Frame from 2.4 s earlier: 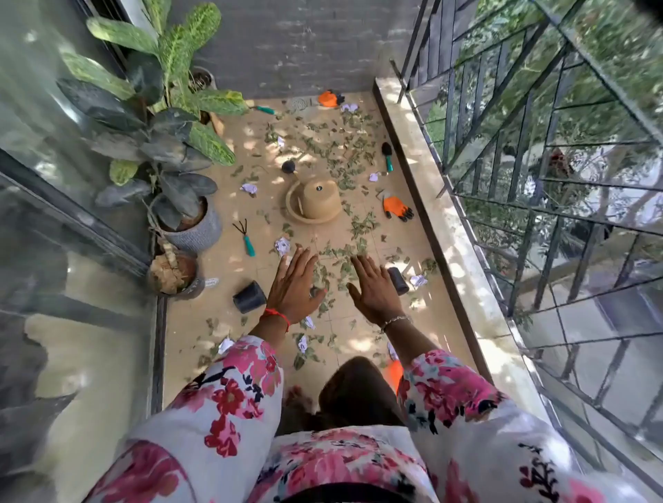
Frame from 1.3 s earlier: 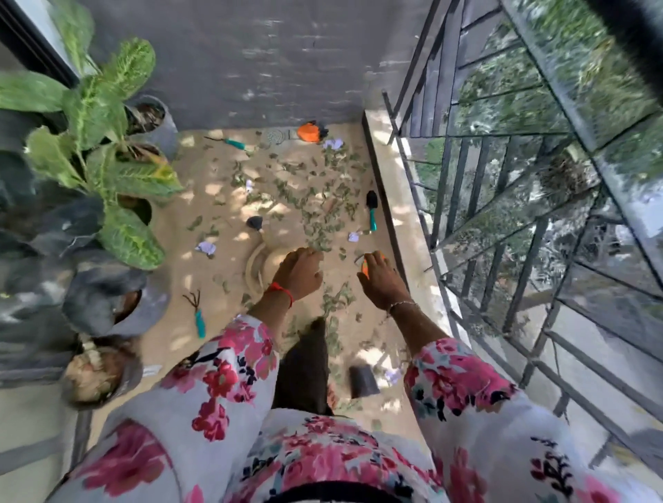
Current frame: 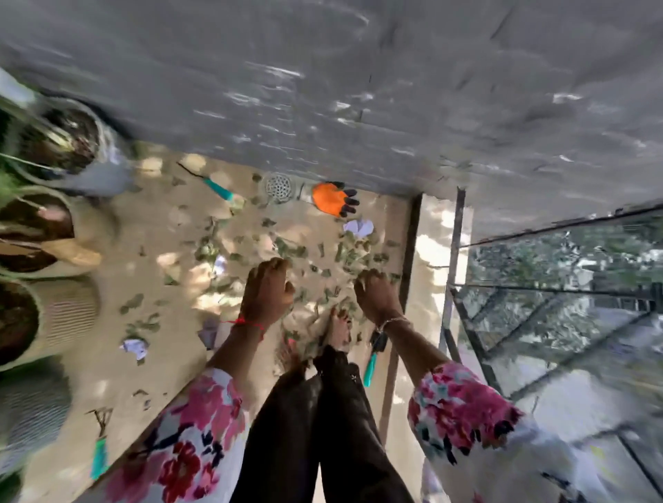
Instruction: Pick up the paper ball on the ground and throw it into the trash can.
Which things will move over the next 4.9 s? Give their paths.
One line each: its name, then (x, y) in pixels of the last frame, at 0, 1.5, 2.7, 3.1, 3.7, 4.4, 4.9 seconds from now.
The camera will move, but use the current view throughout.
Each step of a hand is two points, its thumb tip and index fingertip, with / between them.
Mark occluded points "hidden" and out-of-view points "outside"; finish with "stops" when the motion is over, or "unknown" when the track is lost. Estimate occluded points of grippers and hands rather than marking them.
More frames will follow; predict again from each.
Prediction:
crumpled white printed paper: (358, 228) (324, 252) (281, 341) (272, 354) (263, 353) (198, 337) (202, 349)
brown cardboard scrap: hidden hidden (315, 327) (315, 327) hidden hidden (236, 263)
left hand: (285, 290)/(286, 277) (327, 255)/(321, 247) (289, 325)/(284, 328) (284, 340)/(276, 343) (267, 336)/(268, 339) (205, 325)/(203, 325) (209, 344)/(207, 344)
right hand: (357, 282)/(359, 282) (319, 257)/(322, 257) (324, 339)/(325, 334) (317, 343)/(317, 331) (319, 340)/(318, 337) (253, 286)/(257, 282) (225, 269)/(215, 268)

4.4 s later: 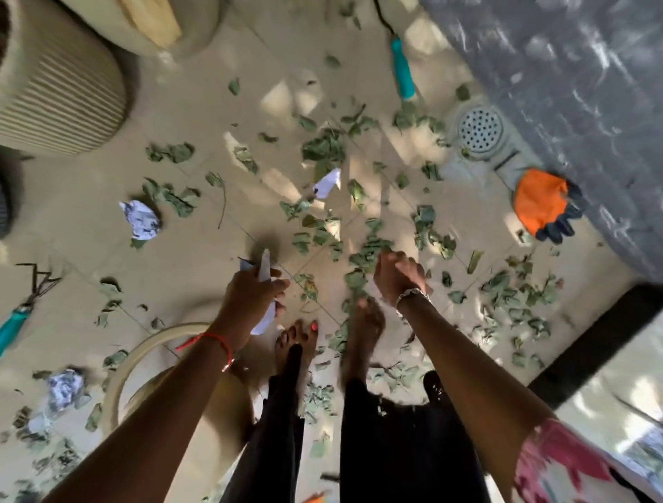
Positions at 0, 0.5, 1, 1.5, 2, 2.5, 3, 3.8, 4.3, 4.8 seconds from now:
crumpled white printed paper: (265, 296) (244, 300) (238, 296) (162, 247) hidden hidden hidden hidden hidden hidden
small white paper scrap: (327, 184) (327, 183) (311, 188) (295, 194) (279, 200) (240, 162) hidden hidden hidden hidden
crumpled white paper ball: (141, 219) (141, 219) (141, 219) (141, 219) (152, 215) outside hidden hidden hidden hidden
left hand: (287, 282)/(286, 282) (258, 299)/(255, 295) (253, 291)/(249, 286) (173, 252)/(159, 245) (165, 217)/(151, 211) outside unknown
right hand: (382, 261)/(384, 255) (339, 200)/(323, 186) (334, 219)/(334, 216) (273, 212)/(271, 200) (278, 205)/(274, 196) (215, 158)/(222, 136) unknown

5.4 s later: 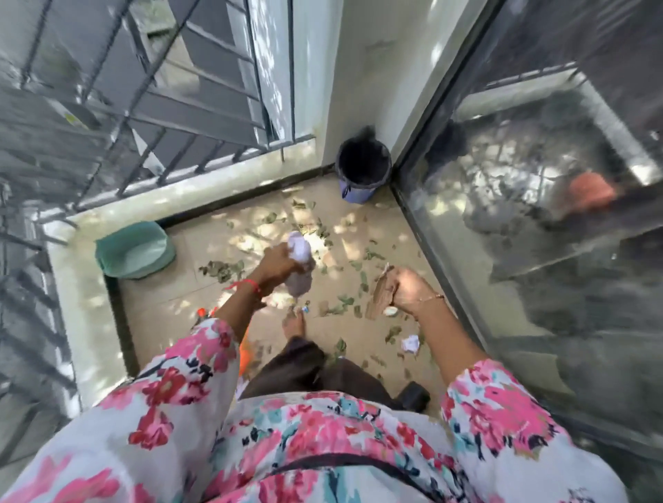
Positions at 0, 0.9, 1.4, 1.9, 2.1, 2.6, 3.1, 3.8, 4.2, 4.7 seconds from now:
crumpled white printed paper: (298, 278) (361, 153) (356, 160) hidden hidden hidden hidden hidden hidden hidden
small white paper scrap: (382, 295) (387, 151) hidden hidden hidden hidden hidden hidden hidden hidden
crumpled white paper ball: (298, 247) (353, 144) (356, 160) hidden hidden hidden hidden hidden hidden hidden
left hand: (311, 270)/(306, 270) (363, 141)/(358, 156) (353, 170)/(350, 168) (303, 234)/(306, 231) (283, 272)/(286, 267) (279, 375)/(273, 372) (321, 438)/(313, 436) outside outside outside
right hand: (378, 282)/(391, 278) (382, 154)/(384, 155) (369, 164)/(367, 163) (326, 202)/(323, 205) (305, 235)/(304, 239) (269, 333)/(265, 332) (290, 393)/(285, 394) outside outside outside

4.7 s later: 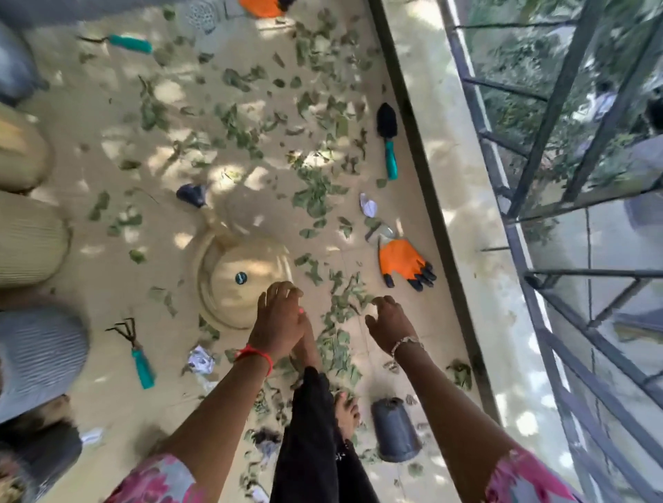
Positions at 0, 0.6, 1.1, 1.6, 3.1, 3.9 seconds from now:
small white paper ball: (368, 205) (368, 205) (363, 203) (335, 211) hidden hidden
left hand: (301, 309)/(300, 291) (316, 245)/(314, 234) (324, 219)/(321, 212) (307, 217)/(302, 210) (190, 420)/(199, 418) (218, 416)/(220, 414)
right hand: (370, 315)/(373, 303) (356, 235)/(361, 234) (365, 213)/(364, 193) (338, 214)/(333, 210) (211, 371)/(212, 363) (218, 369)/(194, 381)

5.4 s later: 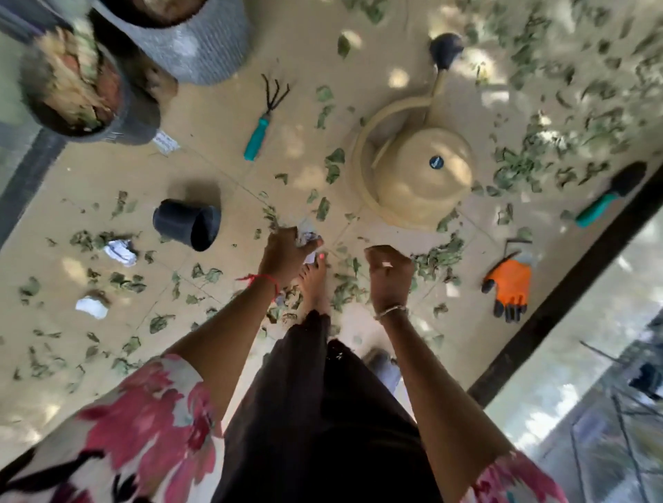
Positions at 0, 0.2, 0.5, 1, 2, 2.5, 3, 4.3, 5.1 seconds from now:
crumpled off-white paper: (308, 239) (321, 264) (325, 304) (263, 356) (207, 321) (227, 330) (204, 328) (160, 342) outside
small folded white paper: (238, 314) (238, 314) (238, 314) (238, 314) (238, 314) (240, 312) (242, 309) (220, 329) (211, 253)
small crumpled printed paper: (211, 333) (211, 333) (211, 333) (211, 333) (211, 333) (211, 333) (211, 333) (172, 346) outside
left hand: (319, 237)/(304, 245) (329, 271)/(311, 269) (331, 323)/(317, 305) (261, 381)/(247, 362) (207, 334)/(199, 332) (228, 345)/(222, 343) (207, 340)/(202, 340) (164, 359)/(160, 351) unknown

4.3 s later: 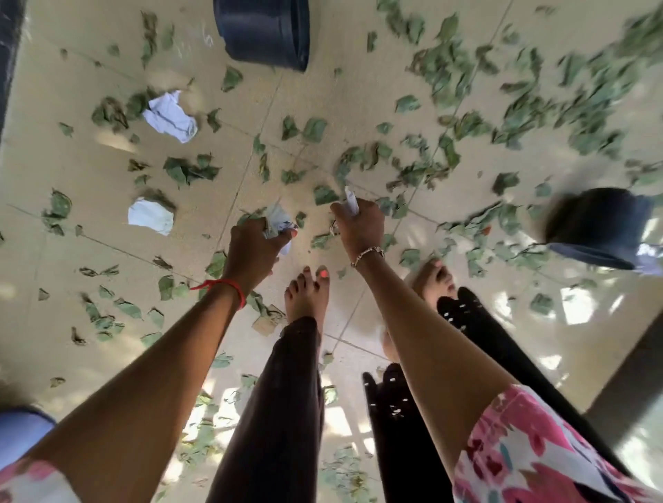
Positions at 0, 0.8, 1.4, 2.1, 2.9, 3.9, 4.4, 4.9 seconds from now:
crumpled off-white paper: (278, 220) hidden hidden (274, 20) outside hidden hidden hidden
small folded white paper: (351, 200) (337, 28) (337, 28) (337, 28) outside hidden hidden hidden
small crumpled printed paper: (286, 241) hidden hidden (291, 56) hidden hidden hidden hidden

